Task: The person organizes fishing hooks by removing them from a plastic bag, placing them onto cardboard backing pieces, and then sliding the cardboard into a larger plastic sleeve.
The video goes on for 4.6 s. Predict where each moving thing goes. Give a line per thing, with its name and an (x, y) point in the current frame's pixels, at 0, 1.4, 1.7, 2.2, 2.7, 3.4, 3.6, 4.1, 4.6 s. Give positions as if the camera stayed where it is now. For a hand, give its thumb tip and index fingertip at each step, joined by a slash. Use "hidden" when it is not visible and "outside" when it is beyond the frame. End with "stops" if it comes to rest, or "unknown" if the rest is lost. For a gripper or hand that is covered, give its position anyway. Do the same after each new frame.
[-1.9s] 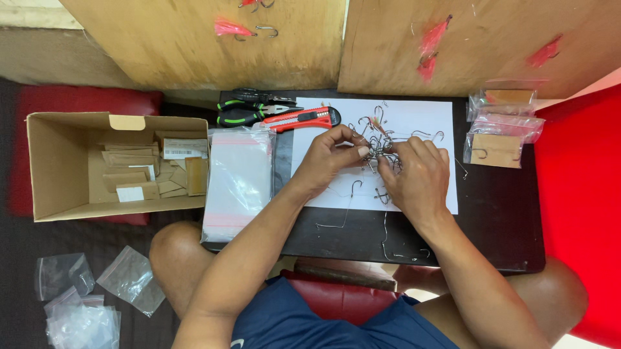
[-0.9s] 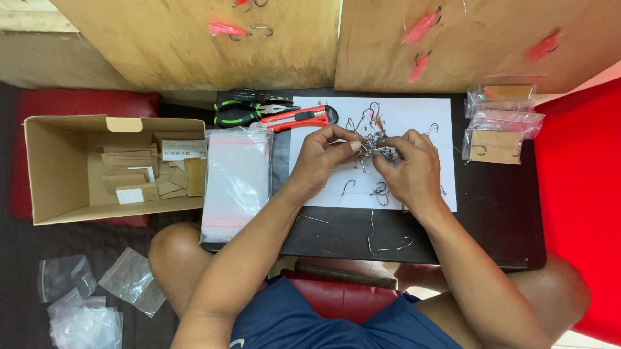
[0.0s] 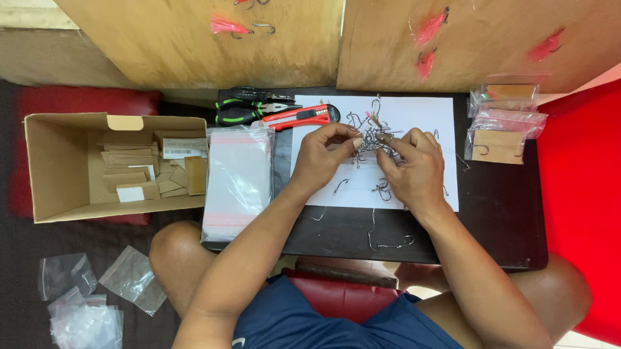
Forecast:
left hand: (359, 144)/(358, 138) (365, 142)/(364, 132) (362, 140)/(363, 129) (366, 142)/(365, 130) (368, 143)/(367, 130) (366, 145)/(367, 125) (363, 143)/(362, 123) (369, 143)/(368, 133) (361, 139)/(356, 134)
right hand: (376, 149)/(384, 145) (373, 148)/(371, 143) (376, 145)/(370, 142) (375, 146)/(376, 143) (376, 148)/(381, 148) (379, 146)/(380, 149) (381, 142)/(382, 144) (374, 151)/(374, 153) (374, 153)/(375, 156)

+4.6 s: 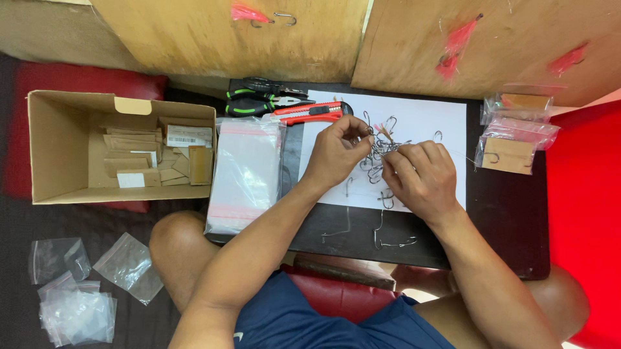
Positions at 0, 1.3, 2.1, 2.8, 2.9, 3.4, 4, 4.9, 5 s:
tangled bunch of fishing hooks: (379, 150) (385, 139) (381, 139) (384, 139) (383, 141) (379, 146) (374, 143) (362, 133) (363, 134)
left hand: (374, 139)/(369, 134) (374, 140)/(364, 119) (371, 143)/(362, 121) (375, 150)/(369, 124) (371, 148)/(369, 124) (371, 137)/(370, 130) (359, 119)/(356, 119) (351, 115)/(346, 115) (359, 117)/(351, 118)
right hand: (388, 154)/(389, 157) (398, 143)/(398, 146) (389, 146)/(392, 148) (394, 144)/(395, 149) (396, 142)/(398, 148) (384, 149)/(387, 151) (399, 145)/(405, 153) (386, 170)/(390, 148) (372, 169)/(380, 151)

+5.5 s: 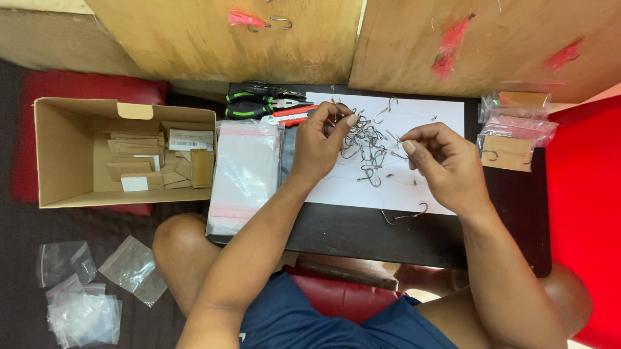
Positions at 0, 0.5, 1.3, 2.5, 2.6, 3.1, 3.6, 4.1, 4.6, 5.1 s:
tangled bunch of fishing hooks: (362, 139) (347, 131) (334, 125) (338, 126) (339, 126) (341, 127) (341, 125) (359, 139) (364, 141) (366, 140)
left hand: (351, 117)/(348, 117) (326, 105)/(330, 108) (306, 98)/(308, 103) (304, 99)/(305, 105) (306, 100)/(307, 105) (308, 101)/(310, 107) (317, 100)/(315, 99) (342, 114)/(337, 107) (348, 121)/(346, 114) (331, 108)/(337, 124)
right hand: (408, 144)/(405, 139) (390, 197)/(392, 188) (379, 223)/(380, 224) (431, 169)/(421, 166) (424, 167)/(412, 154) (371, 183)/(379, 171) (396, 166)/(390, 160) (422, 150)/(420, 148) (446, 134)/(445, 136) (539, 130)/(541, 134)

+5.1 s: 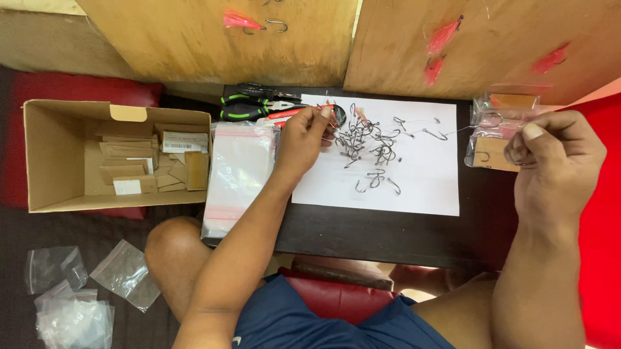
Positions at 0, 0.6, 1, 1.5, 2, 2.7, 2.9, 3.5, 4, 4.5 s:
tangled bunch of fishing hooks: (362, 141) (388, 168) (368, 144) (355, 142) (359, 147) (360, 151) (358, 154) (364, 154) (364, 153) (373, 153)
left hand: (327, 109)/(333, 125) (393, 157)/(397, 141) (363, 119)/(363, 118) (321, 133)/(330, 131) (353, 173)/(338, 159) (352, 157)/(350, 156) (352, 157)/(353, 142) (355, 146)/(359, 135) (351, 140)/(358, 129) (362, 149)/(367, 141)
right hand: (530, 130)/(532, 134) (489, 155)/(490, 157) (481, 142)/(491, 152) (528, 110)/(531, 125) (473, 138)/(475, 137) (383, 150)/(378, 144) (373, 141)/(372, 136) (380, 139)/(378, 137) (377, 138)/(373, 130) (389, 120)/(385, 116)

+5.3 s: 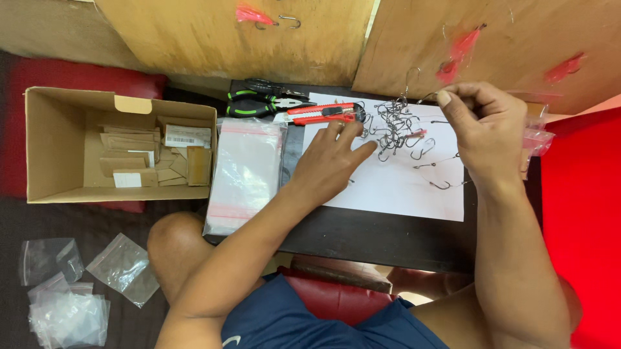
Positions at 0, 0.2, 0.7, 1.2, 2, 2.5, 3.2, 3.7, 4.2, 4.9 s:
tangled bunch of fishing hooks: (395, 128) (390, 132) (379, 141) (374, 149) (378, 157) (383, 159) (387, 163) (387, 164) (386, 167) (383, 170)
left hand: (335, 156)/(369, 145) (348, 147)/(366, 135) (372, 145)/(372, 129) (366, 130)/(369, 126) (367, 133)/(372, 118) (375, 141)/(378, 139) (376, 146)/(378, 139) (374, 148)/(377, 144) (378, 144)/(382, 143) (379, 151)/(382, 141)
right hand: (443, 93)/(442, 95) (435, 103)/(436, 106) (405, 134)/(403, 133) (418, 141)/(417, 139) (417, 153)/(414, 151) (416, 151)/(409, 148) (409, 151)/(404, 152) (409, 152)/(406, 146) (415, 150)/(409, 146) (408, 157)/(406, 154)

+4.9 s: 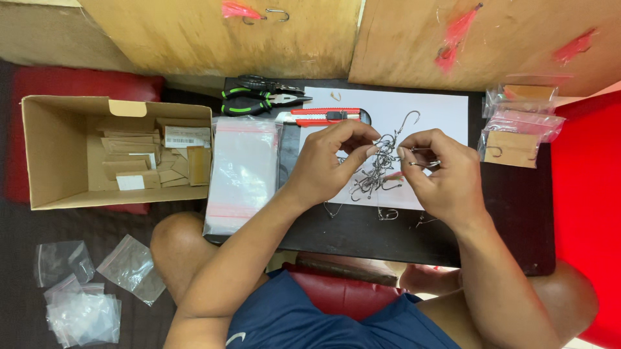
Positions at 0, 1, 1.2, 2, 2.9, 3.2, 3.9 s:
left hand: (374, 146)/(377, 135) (367, 170)/(384, 138) (367, 163)/(381, 136) (356, 140)/(366, 126) (361, 145)/(365, 145) (362, 144)/(365, 145) (365, 149)/(374, 157)
right hand: (406, 150)/(404, 147) (395, 149)/(396, 144) (395, 149)/(397, 144) (402, 146)/(401, 144) (402, 148)/(402, 142) (399, 149)/(400, 145) (395, 139)/(390, 144)

